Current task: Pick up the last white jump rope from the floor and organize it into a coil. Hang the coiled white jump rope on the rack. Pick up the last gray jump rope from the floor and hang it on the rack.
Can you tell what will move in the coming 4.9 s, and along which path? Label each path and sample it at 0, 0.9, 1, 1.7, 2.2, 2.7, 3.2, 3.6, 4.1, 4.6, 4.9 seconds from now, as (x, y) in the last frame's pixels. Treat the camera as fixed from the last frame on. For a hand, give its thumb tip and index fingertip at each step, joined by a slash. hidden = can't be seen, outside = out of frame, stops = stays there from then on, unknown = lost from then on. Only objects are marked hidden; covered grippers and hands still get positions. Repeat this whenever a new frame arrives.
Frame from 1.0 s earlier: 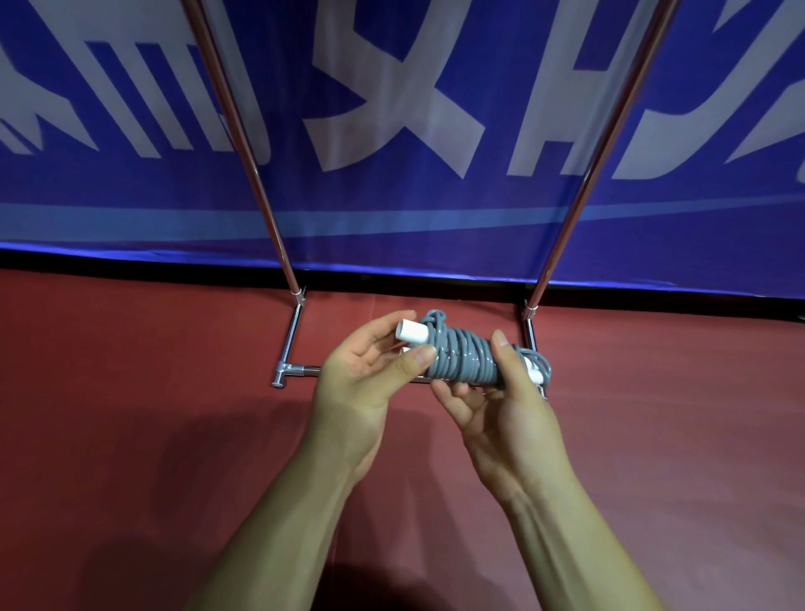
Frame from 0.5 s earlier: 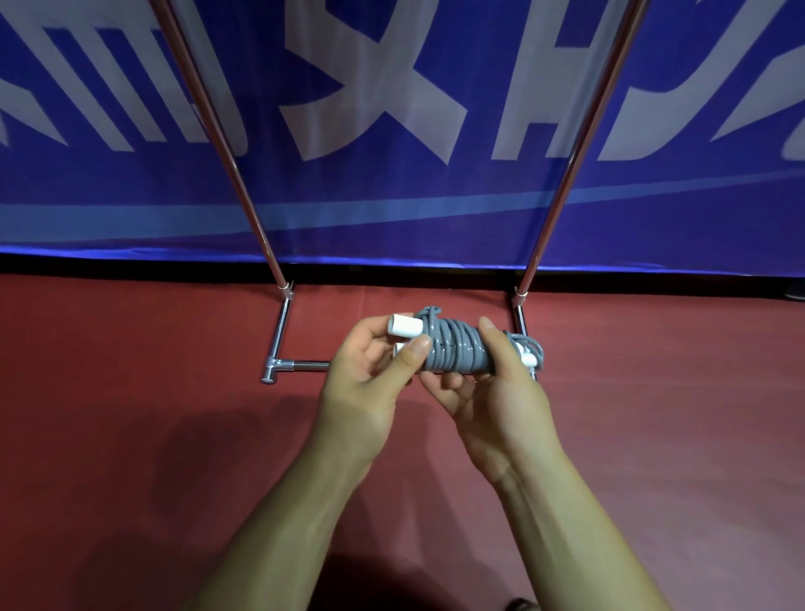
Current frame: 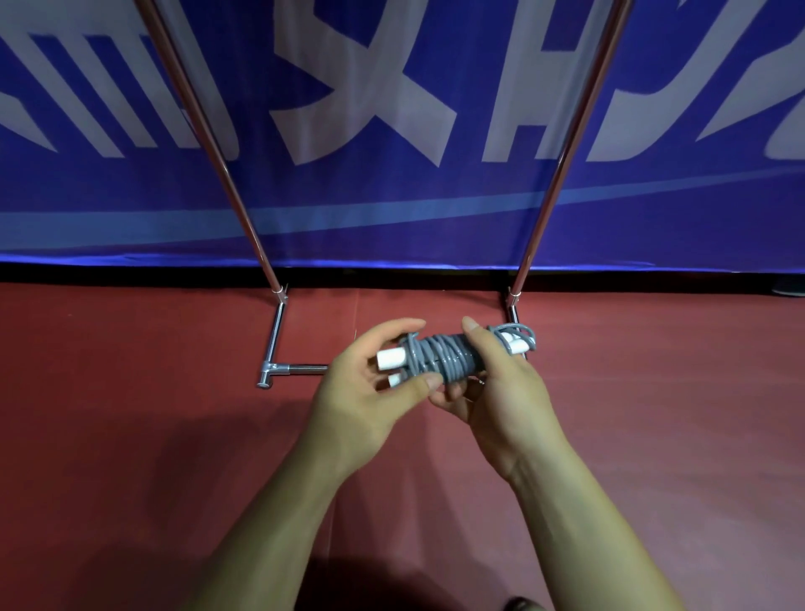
coiled jump rope with white handles: (450, 357) (630, 134) outside outside outside outside outside outside outside stops
left hand: (435, 380)/(425, 327) (629, 174)/(645, 26) (686, 30)/outside unknown
right hand: (458, 325)/(453, 342) outside outside unknown

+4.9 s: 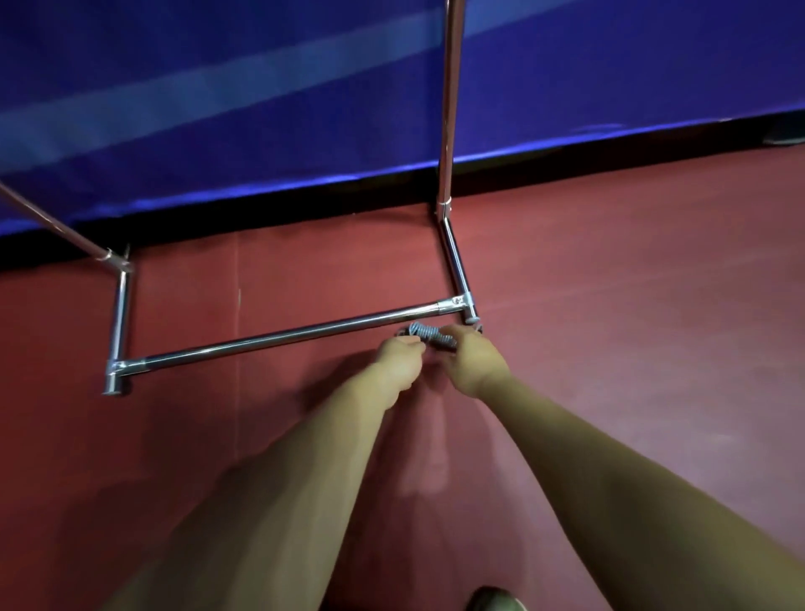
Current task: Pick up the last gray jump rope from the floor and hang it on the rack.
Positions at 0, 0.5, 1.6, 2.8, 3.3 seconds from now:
coiled gray jump rope with dark handles: (438, 336) (426, 353) hidden hidden hidden
right hand: (438, 356)/(437, 335) (430, 364)/(436, 356) unknown

